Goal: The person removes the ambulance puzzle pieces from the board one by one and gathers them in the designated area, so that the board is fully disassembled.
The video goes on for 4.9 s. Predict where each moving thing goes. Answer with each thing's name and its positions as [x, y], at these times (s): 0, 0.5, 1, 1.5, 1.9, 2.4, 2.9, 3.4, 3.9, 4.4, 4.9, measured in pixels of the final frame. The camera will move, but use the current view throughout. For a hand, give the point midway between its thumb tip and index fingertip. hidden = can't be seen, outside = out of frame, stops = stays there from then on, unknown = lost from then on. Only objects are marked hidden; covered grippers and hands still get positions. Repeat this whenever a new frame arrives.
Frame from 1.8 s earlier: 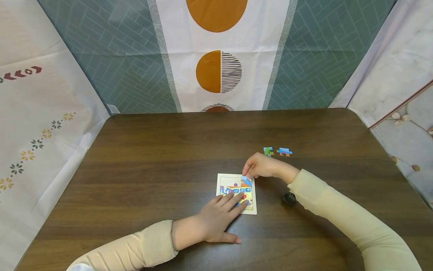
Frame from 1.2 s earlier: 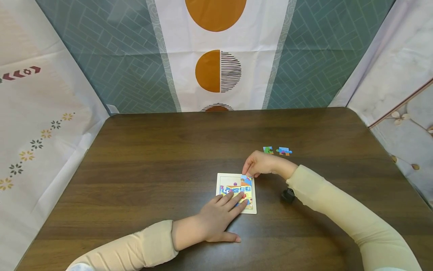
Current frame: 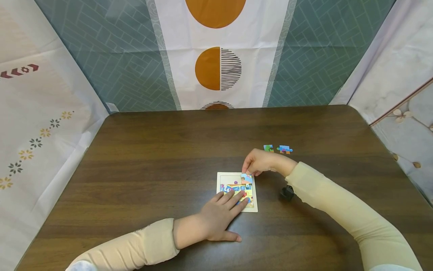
blue and orange corner puzzle piece: [246, 179] [249, 175] [259, 172] [275, 167] [292, 164] [302, 155] stops
right hand: [244, 174] [247, 170] [257, 166] [273, 163] [289, 158] [299, 150] [299, 144] [300, 145] [302, 145] [302, 146] [292, 146]

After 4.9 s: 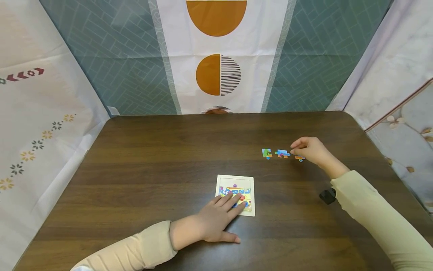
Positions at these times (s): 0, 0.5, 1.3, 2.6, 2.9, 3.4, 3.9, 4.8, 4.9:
yellow puzzle piece with red cross: [245, 194] [245, 194] [245, 194] [245, 194] [245, 193] [246, 193] [264, 187] [302, 173] [303, 172]
right hand: [290, 150] [269, 161] [246, 187] [245, 192] [246, 190] [248, 188] [264, 182] [302, 170] [304, 169]

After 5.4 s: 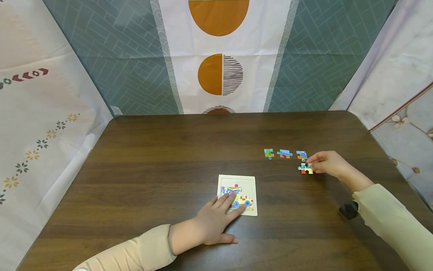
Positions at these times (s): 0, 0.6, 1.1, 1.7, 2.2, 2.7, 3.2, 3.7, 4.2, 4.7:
right hand: [307, 166] [307, 166] [308, 166] [308, 165] [303, 166] [284, 170] [264, 172] [247, 179] [238, 184] [237, 185]

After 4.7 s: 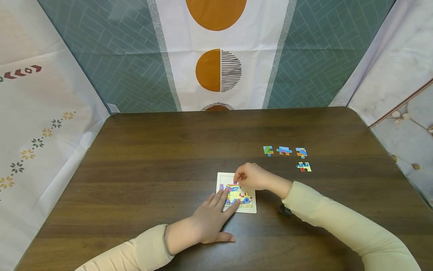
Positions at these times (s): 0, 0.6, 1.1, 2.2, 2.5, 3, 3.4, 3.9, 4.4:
yellow puzzle piece with blue window: [235, 190] [235, 190] [235, 190] [254, 181] [265, 174] [282, 167] [290, 166] stops
right hand: [236, 183] [234, 184] [233, 185] [252, 173] [264, 166] [279, 160] [286, 158] stops

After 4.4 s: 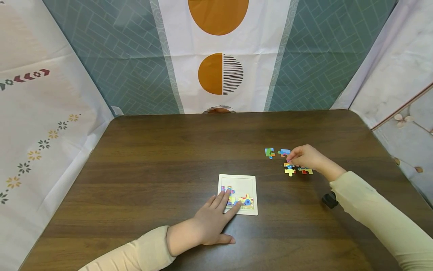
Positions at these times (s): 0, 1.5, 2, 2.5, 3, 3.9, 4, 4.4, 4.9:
right hand: [286, 163] [268, 162] [247, 174] [231, 184] [227, 186] stops

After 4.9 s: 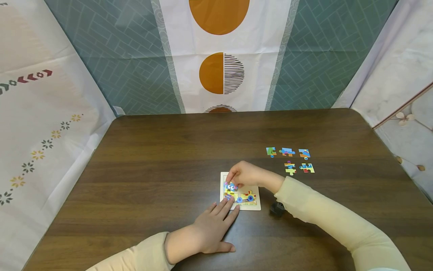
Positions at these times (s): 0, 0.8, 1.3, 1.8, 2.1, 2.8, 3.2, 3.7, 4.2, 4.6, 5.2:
purple, blue and yellow puzzle piece: [231, 187] [255, 172] [272, 168] [277, 168] stops
right hand: [229, 184] [253, 167] [270, 164] [275, 164] [273, 165] [271, 165] [259, 178] [249, 190] [249, 189] [247, 192] [248, 188]

